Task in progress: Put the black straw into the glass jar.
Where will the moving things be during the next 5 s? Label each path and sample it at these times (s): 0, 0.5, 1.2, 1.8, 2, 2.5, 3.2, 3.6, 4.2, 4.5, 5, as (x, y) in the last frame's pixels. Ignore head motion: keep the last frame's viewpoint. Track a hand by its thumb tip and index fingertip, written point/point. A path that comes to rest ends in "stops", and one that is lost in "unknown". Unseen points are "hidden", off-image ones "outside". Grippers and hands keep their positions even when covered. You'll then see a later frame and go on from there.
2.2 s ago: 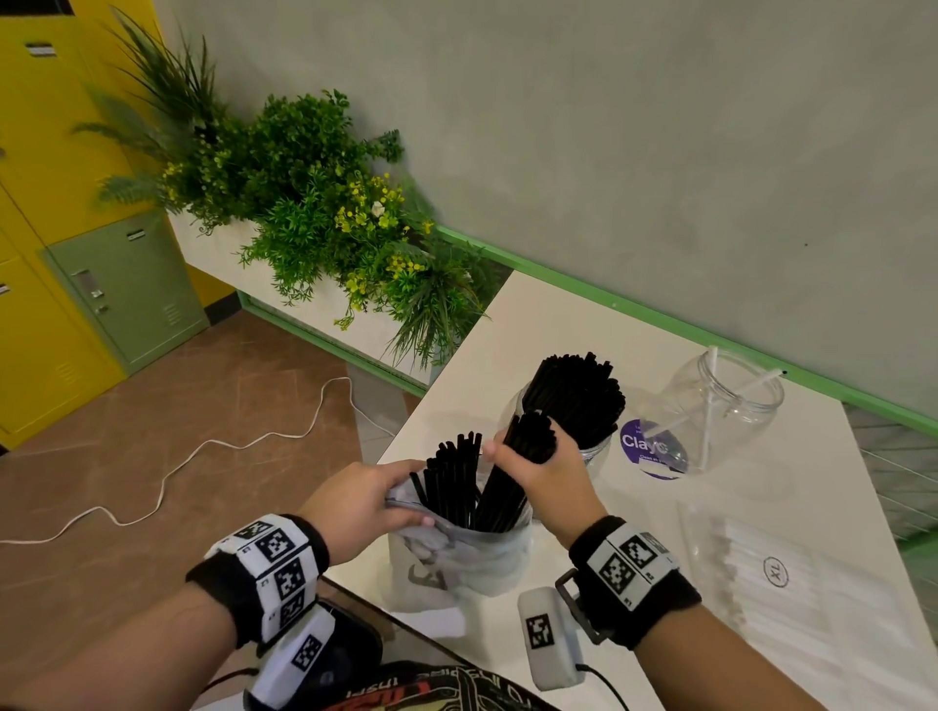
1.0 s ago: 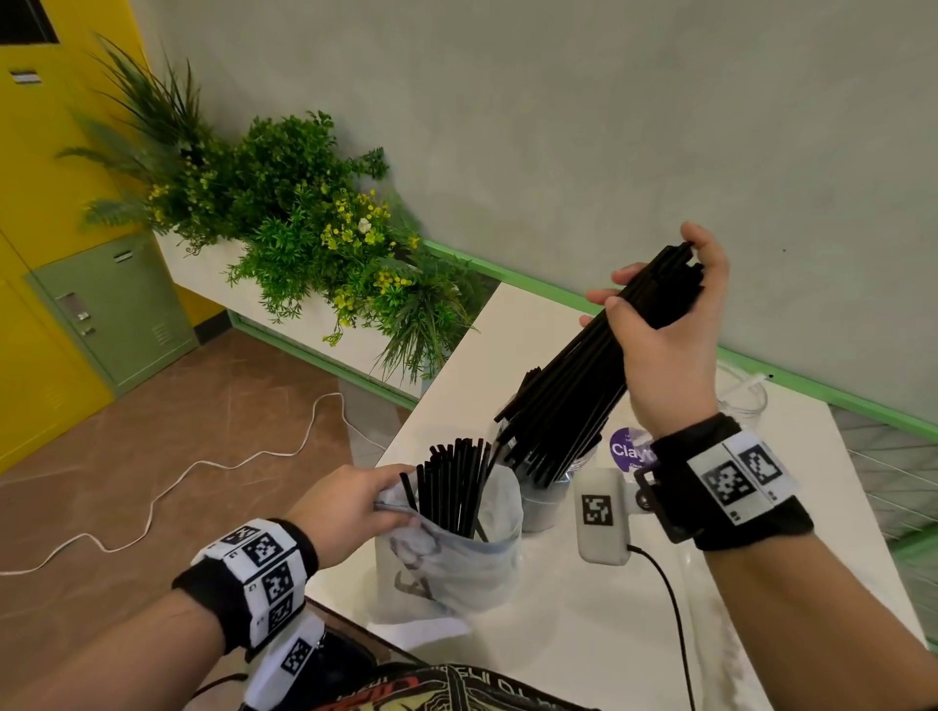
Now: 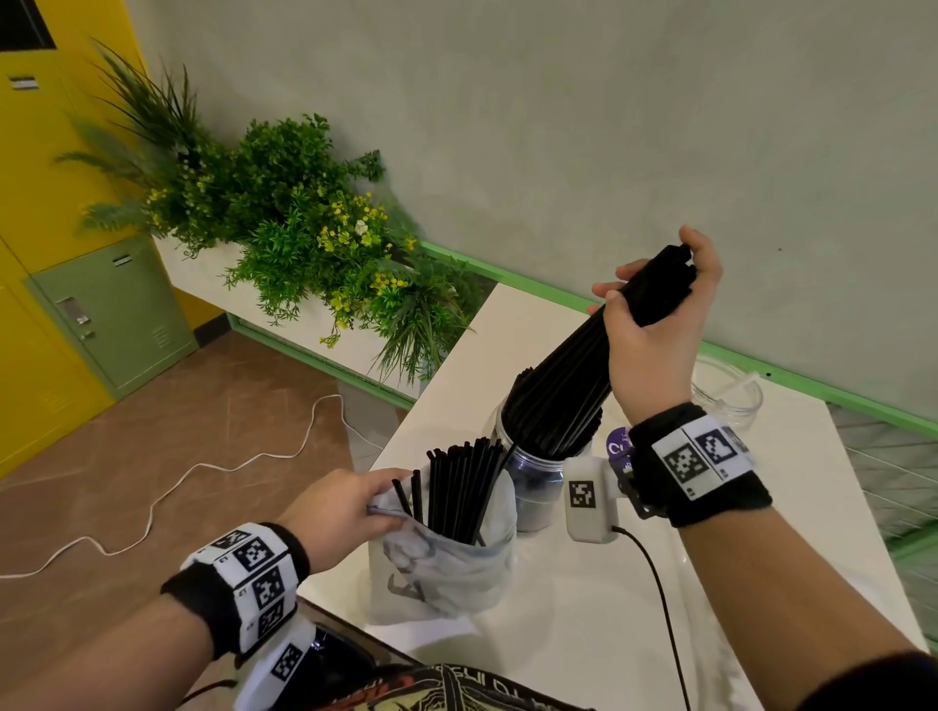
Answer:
bunch of black straws: (601, 352) (571, 370) (555, 413) hidden hidden hidden hidden hidden hidden hidden hidden
left hand: (408, 522)/(429, 502) (403, 525)/(415, 492) (399, 518)/(418, 484) (397, 516)/(417, 480) (395, 517)/(414, 481) (392, 518)/(416, 495) (394, 513)/(419, 487) (389, 513)/(421, 486) (390, 512)/(415, 486) stops
right hand: (619, 302)/(675, 237) (564, 348)/(609, 290) (579, 369)/(564, 339) (534, 390)/(536, 345) (545, 419)/(534, 374) (531, 419)/(548, 350) (525, 381)/(558, 333) (493, 404)/(509, 369) (517, 374)/(528, 326) (528, 431)/(528, 361) (499, 394)/(519, 364)

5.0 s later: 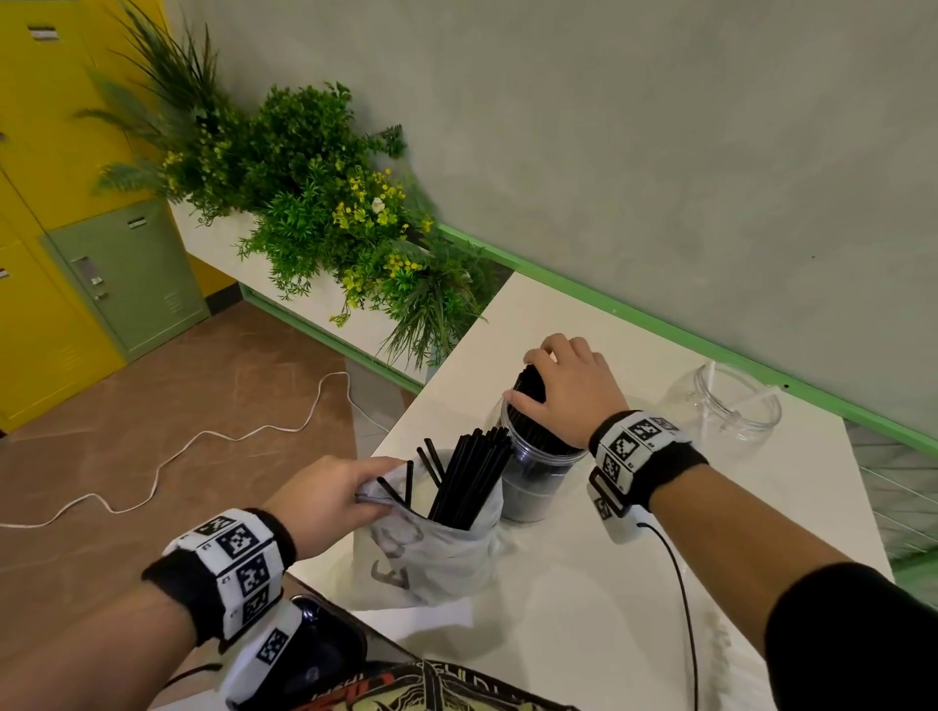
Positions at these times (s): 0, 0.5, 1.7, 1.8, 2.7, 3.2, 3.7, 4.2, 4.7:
bunch of black straws: (471, 479) (471, 479) (509, 537) (516, 539) (571, 535) (601, 567) (742, 518) (691, 393) (636, 365)
translucent zip pouch: (428, 551) (431, 548) (465, 586) (472, 591) (515, 578) (509, 582) (548, 563) (523, 575) (523, 575)
left hand: (389, 509)/(416, 476) (402, 509)/(395, 509) (441, 557)/(466, 576) (449, 558)/(481, 577) (492, 616)/(532, 567) (484, 663)/(502, 604) (534, 621)/(536, 590) (580, 457)/(504, 360) (542, 416)/(543, 337)
right hand: (509, 391)/(531, 361) (492, 501)/(499, 488) (471, 517)/(491, 484) (482, 512)/(503, 491) (543, 528)/(552, 525) (571, 567)/(573, 558) (696, 517)/(696, 507) (652, 401)/(649, 395) (601, 358)/(606, 357)

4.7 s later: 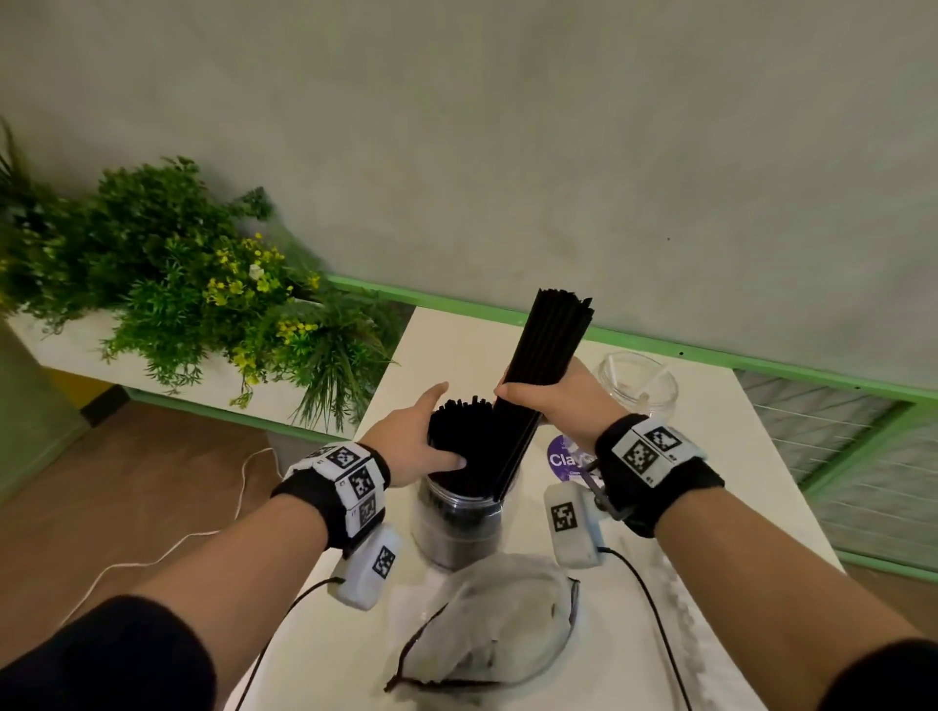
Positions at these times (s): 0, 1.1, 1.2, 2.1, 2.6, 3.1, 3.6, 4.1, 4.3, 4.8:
bunch of black straws: (533, 388) (527, 384) (531, 384) (524, 401) (516, 409) (524, 405) (524, 407) (515, 423) (520, 422) (514, 430)
pair of black straws: hidden hidden hidden (451, 552) (453, 544) (439, 395) (428, 392) hidden hidden hidden
left hand: (461, 460)/(444, 378) (458, 464)/(442, 389) (456, 453)/(444, 383) (465, 542)/(439, 550) (463, 527)/(454, 543) (451, 395)/(458, 405) (436, 396)/(443, 397) (470, 431)/(466, 386) (498, 430)/(495, 363) (489, 411)/(509, 394)
right hand: (498, 392)/(504, 388) (497, 383)/(493, 394) (500, 386)/(496, 394) (487, 402)/(493, 413) (477, 417)/(484, 420) (482, 416)/(486, 418) (484, 417)/(489, 418) (494, 409)/(501, 401) (493, 408)/(508, 407) (518, 399)/(511, 357)

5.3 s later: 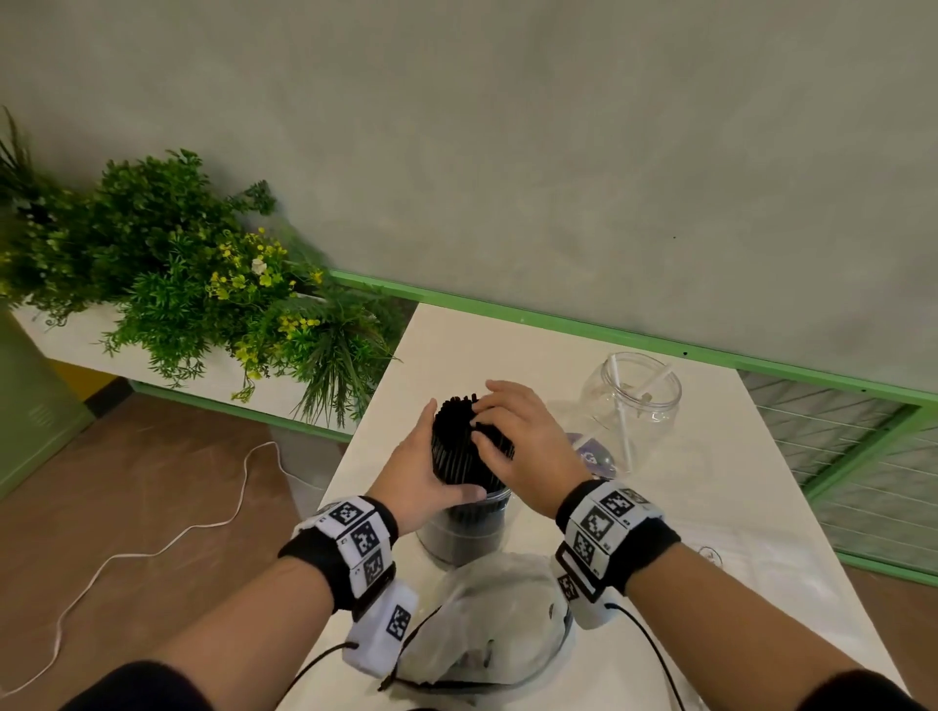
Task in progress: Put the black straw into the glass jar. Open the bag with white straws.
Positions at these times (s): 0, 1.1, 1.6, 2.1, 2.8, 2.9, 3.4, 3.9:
round clear jar: (629, 406) (629, 406) (629, 406) (629, 406) (629, 406) (629, 406) (636, 402) (589, 486)
pair of white straws: (623, 408) (623, 408) (623, 408) (623, 408) (623, 408) (623, 408) (624, 399) (584, 471)
left hand: (484, 489)/(443, 397) (491, 470)/(474, 404) (408, 464)/(374, 404) outside/(51, 691) outside outside (216, 693)/(199, 598) outside/(204, 639)
right hand: (476, 431)/(472, 414) (475, 484)/(486, 404) (479, 451)/(508, 368) (436, 457)/(424, 393) (415, 470)/(397, 415) (426, 463)/(410, 399) (648, 424)/(636, 411) (612, 498)/(593, 487)

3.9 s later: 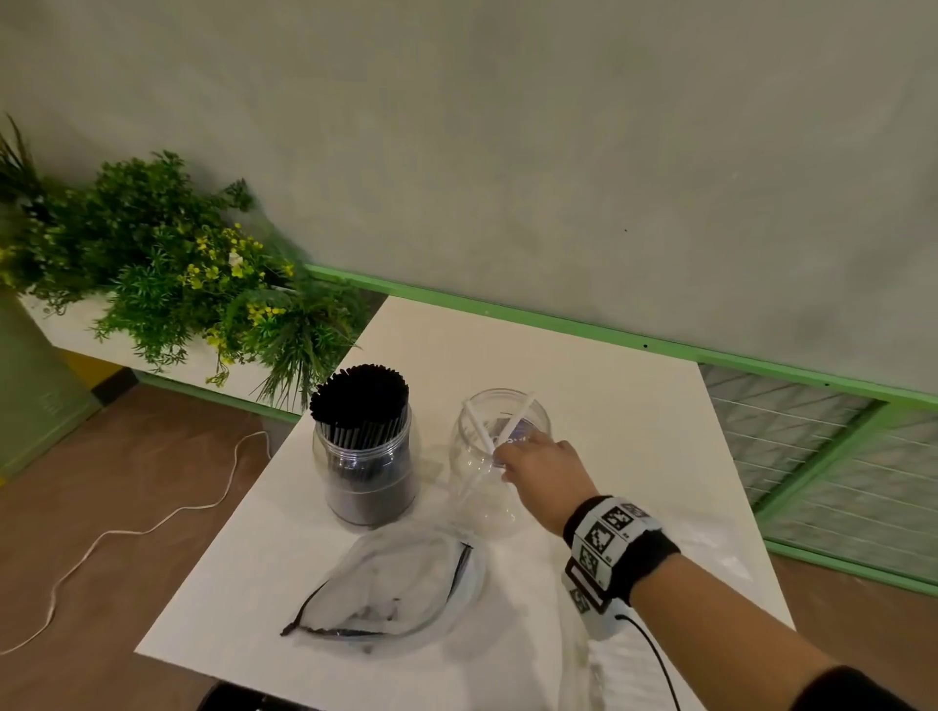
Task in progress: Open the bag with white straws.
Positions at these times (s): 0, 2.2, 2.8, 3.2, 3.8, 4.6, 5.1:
round clear jar: (495, 457) hidden (533, 482) stops
pair of white straws: (494, 444) hidden (524, 451) stops
clear bag of white straws: (674, 616) (674, 616) hidden hidden (677, 579) (674, 559) (658, 562)

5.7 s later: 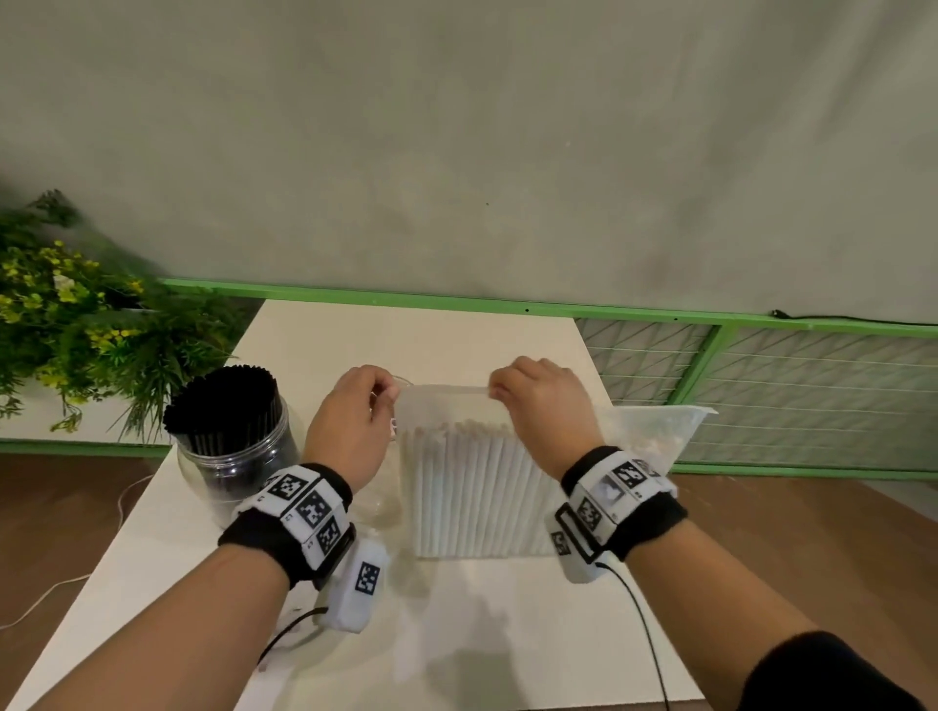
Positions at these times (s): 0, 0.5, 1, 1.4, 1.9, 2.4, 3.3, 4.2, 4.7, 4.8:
clear bag of white straws: (513, 472) (515, 472) (536, 477) (559, 433) (539, 371) (523, 389) (533, 455) (521, 449) (525, 464) (530, 468)
left hand: (388, 382)/(393, 393) (375, 383)/(378, 389) (547, 459)/(563, 370) (549, 412)/(538, 391) (476, 388)/(470, 355) (459, 389)/(440, 340) (453, 412)/(441, 388) (405, 396)/(423, 395) (432, 416)/(435, 410) (453, 417)/(458, 416)
right hand: (497, 392)/(495, 394) (685, 398)/(673, 398) (687, 410)/(678, 403) (665, 433)/(727, 418) (632, 380)/(636, 369) (614, 383)/(622, 363) (655, 391)/(626, 386) (663, 367)/(642, 390) (515, 433)/(590, 339) (478, 493)/(528, 385)

